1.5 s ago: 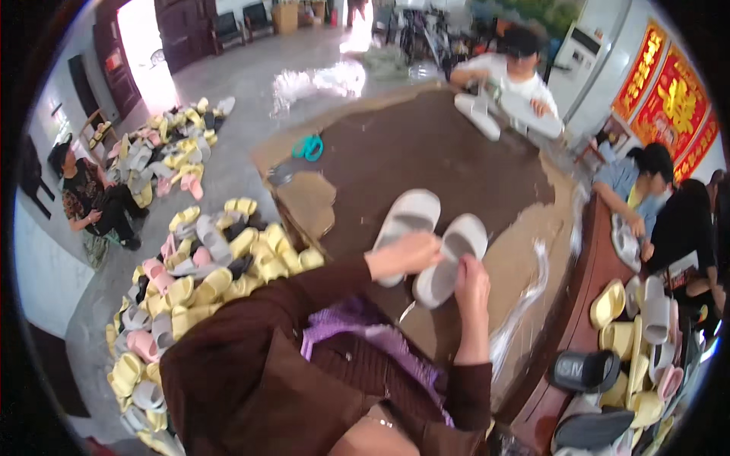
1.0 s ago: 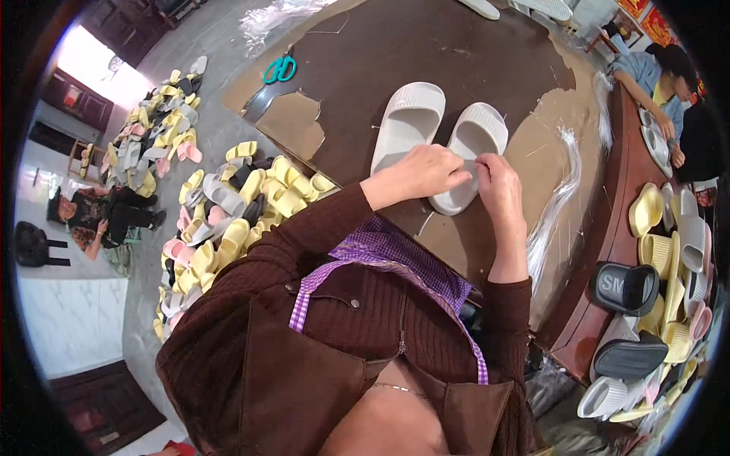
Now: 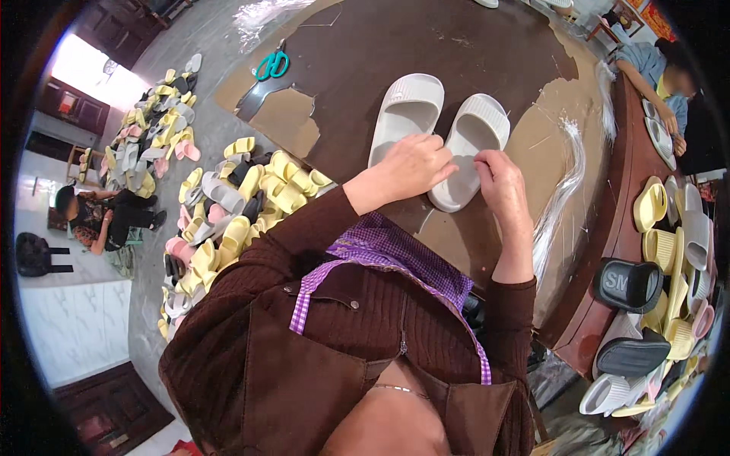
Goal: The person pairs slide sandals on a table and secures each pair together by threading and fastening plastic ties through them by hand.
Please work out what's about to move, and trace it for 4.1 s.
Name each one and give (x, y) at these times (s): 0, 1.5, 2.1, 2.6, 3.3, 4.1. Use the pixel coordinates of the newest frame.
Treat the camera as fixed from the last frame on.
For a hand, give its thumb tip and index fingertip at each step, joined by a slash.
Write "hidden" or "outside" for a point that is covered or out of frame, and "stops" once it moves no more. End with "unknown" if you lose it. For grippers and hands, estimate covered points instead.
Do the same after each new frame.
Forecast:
light grey slide sandal: (406, 119) (408, 123) (408, 122) (403, 131) (408, 151) (408, 151)
thin white plastic tie: (464, 156) (505, 82) (441, 75) (477, 95) (487, 108) (484, 101)
left hand: (453, 171)/(440, 164) (449, 135)/(440, 129) (448, 135)/(442, 127) (438, 132)/(445, 120) (477, 106)/(480, 111) (476, 100)/(480, 105)
right hand: (482, 163)/(480, 158) (505, 92)/(508, 93) (455, 83)/(455, 82) (492, 93)/(487, 96) (497, 113)/(495, 112) (488, 116)/(489, 110)

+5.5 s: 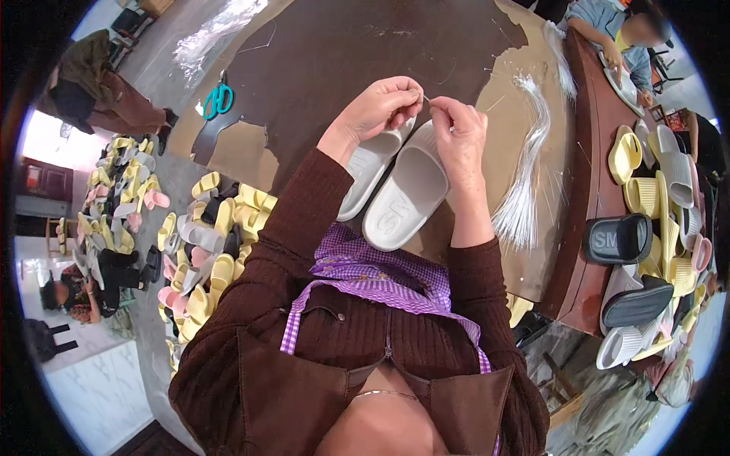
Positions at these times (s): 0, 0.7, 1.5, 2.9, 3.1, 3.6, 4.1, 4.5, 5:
light grey slide sandal: (370, 165) (370, 165) (370, 165) (370, 165) (370, 165) (373, 148) (387, 132) (446, 112) hidden
light grey slide sandal: (409, 188) (409, 188) (409, 188) (409, 188) (409, 188) (415, 161) (466, 147) (488, 166) hidden
left hand: (416, 92)/(421, 100) (421, 95)/(421, 102) (427, 101)/(428, 106) (394, 82)/(395, 71) (345, 123)/(339, 113) (354, 172)/(343, 148) (379, 173)/(377, 162) (429, 176)/(425, 165) (404, 143)/(409, 140)
right hand: (436, 109)/(435, 103) (436, 110)/(435, 105) (438, 109)/(438, 106) (463, 103)/(467, 92) (468, 151)/(472, 134) (441, 205)/(456, 178) (459, 193)/(463, 171) (476, 194)/(477, 183) unknown

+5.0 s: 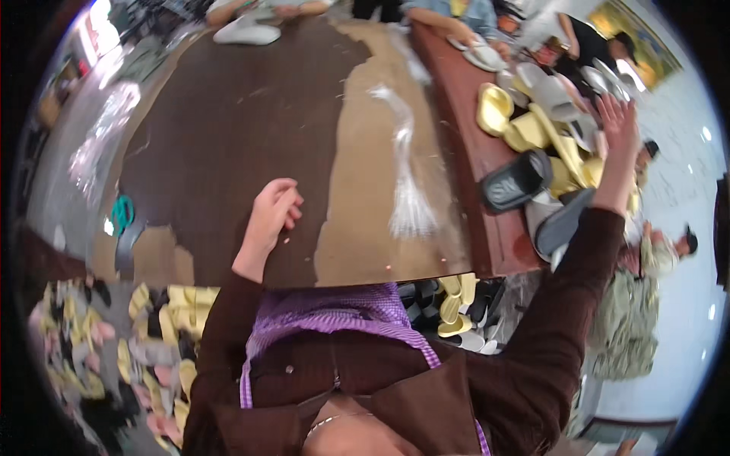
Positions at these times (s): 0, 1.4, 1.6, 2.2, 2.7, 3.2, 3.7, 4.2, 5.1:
bundle of white plastic ties: (404, 160) (404, 160) (404, 160) (395, 156) (387, 158) (426, 152) (435, 168) (422, 173) (422, 173)
left hand: (291, 191)/(295, 186) (276, 179)/(280, 177) (271, 178)/(274, 174) (306, 205)/(303, 192) (344, 204)/(343, 191) (361, 185)/(362, 178) (360, 169)/(357, 173) (194, 264)/(186, 259) (245, 421)/(246, 426)
right hand: (629, 100)/(612, 95) (304, 194)/(294, 174) (311, 229)/(297, 209) (393, 135)/(392, 119) (367, 159)/(383, 138) (420, 146)/(420, 137) (420, 143)/(420, 132) (286, 241)/(277, 231) (250, 265)/(238, 260)

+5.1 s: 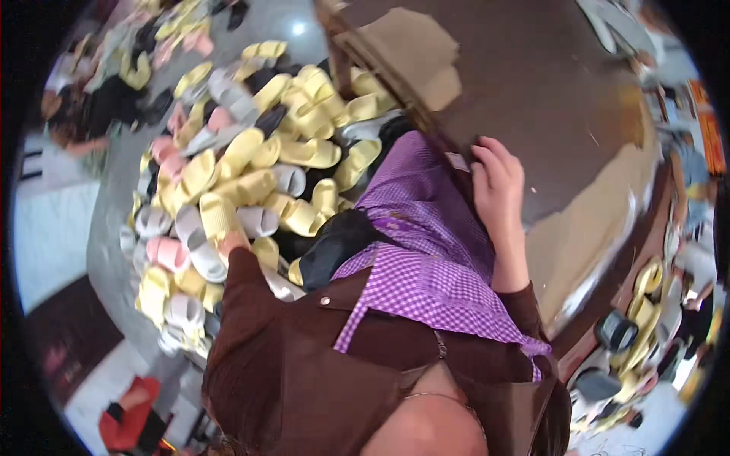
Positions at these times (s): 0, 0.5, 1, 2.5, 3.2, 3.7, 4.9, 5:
yellow slide sandal: (217, 212) (306, 28) (562, 117) (541, 116) (539, 105) stops
yellow slide sandal: (226, 231) (295, 78) (592, 188) (584, 155) stops
bundle of white plastic ties: (605, 260) (605, 260) (605, 260) (605, 260) (605, 260) (605, 260) (589, 270) (592, 271)
left hand: (240, 233)/(235, 236) (274, 136)/(282, 118) (529, 164)/(547, 162) (585, 95)/(588, 86) (609, 229)/(616, 224) (588, 245)/(594, 246) (533, 24)/(537, 28) (536, 28)/(539, 31)
right hand: (482, 165)/(479, 150) (521, 186)/(525, 158) (602, 208)/(597, 194) (626, 241)/(631, 239) (628, 279)/(629, 275) (600, 257)/(610, 247) (590, 258)/(604, 252) (593, 260)/(607, 254)

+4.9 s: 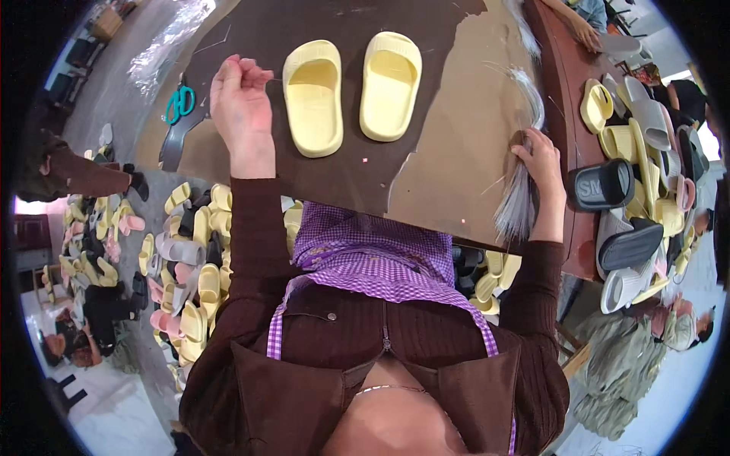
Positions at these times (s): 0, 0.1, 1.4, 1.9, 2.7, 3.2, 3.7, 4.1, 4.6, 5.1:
yellow slide sandal: (390, 87) (390, 87) (390, 87) (390, 87) (390, 87) (390, 87) (390, 87) (390, 87) (394, 79) (384, 108)
bundle of white plastic ties: (528, 157) (530, 156) (531, 128) stops
thin white plastic tie: hidden hidden (383, 171) (400, 185) (409, 84) (403, 73) (403, 63) (407, 51) (405, 34) (390, 53)
left hand: (231, 62)/(240, 58) (235, 63)/(242, 59) (339, 119)/(348, 123) (363, 118)/(372, 121) (405, 90)/(409, 95) (400, 74)/(407, 76) (398, 67)/(406, 68) (403, 60)/(408, 61) (401, 64)/(404, 65) (397, 88)/(406, 84)
right hand: (518, 147)/(529, 129) (520, 146)/(531, 128) (429, 90)/(405, 89) (413, 125)/(403, 129) (409, 75)/(408, 80) (401, 70)/(401, 71) (407, 63)/(401, 60) (414, 55)/(401, 56) (413, 31)/(409, 29) (389, 48)/(401, 56)

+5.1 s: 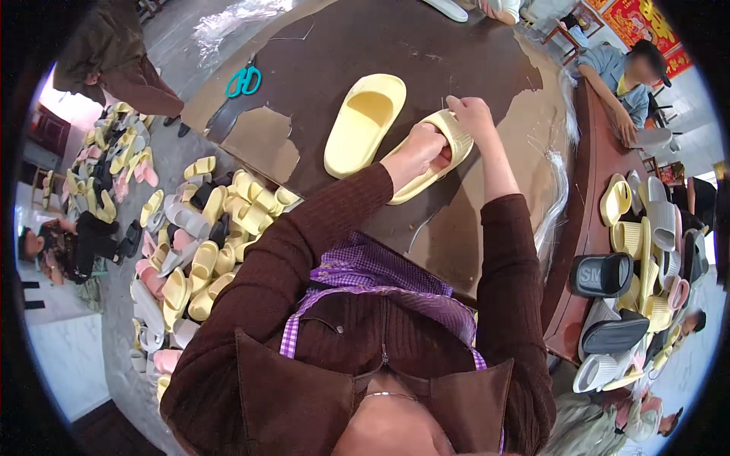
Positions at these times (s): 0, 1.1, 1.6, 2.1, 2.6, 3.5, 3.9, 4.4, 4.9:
yellow slide sandal: (431, 155) (400, 162) stops
thin white plastic tie: (448, 105) (457, 102) (446, 99) (412, 75) (416, 77) (470, 138) (471, 128) (466, 129) (463, 129)
left hand: (446, 140)/(455, 138) (370, 136)/(371, 141) (366, 125)/(368, 127) (380, 107)/(386, 110) (382, 107)/(387, 111) (465, 143)/(462, 143) (463, 130)/(462, 132) (456, 122)/(460, 129) (458, 124)/(459, 131)
right hand: (449, 100)/(456, 110) (460, 97)/(456, 103) (444, 98)/(439, 104) (415, 80)/(409, 78) (422, 86)/(419, 83) (474, 141)/(471, 132) (482, 135)/(477, 129) (470, 142)/(468, 138) (466, 143)/(466, 139)

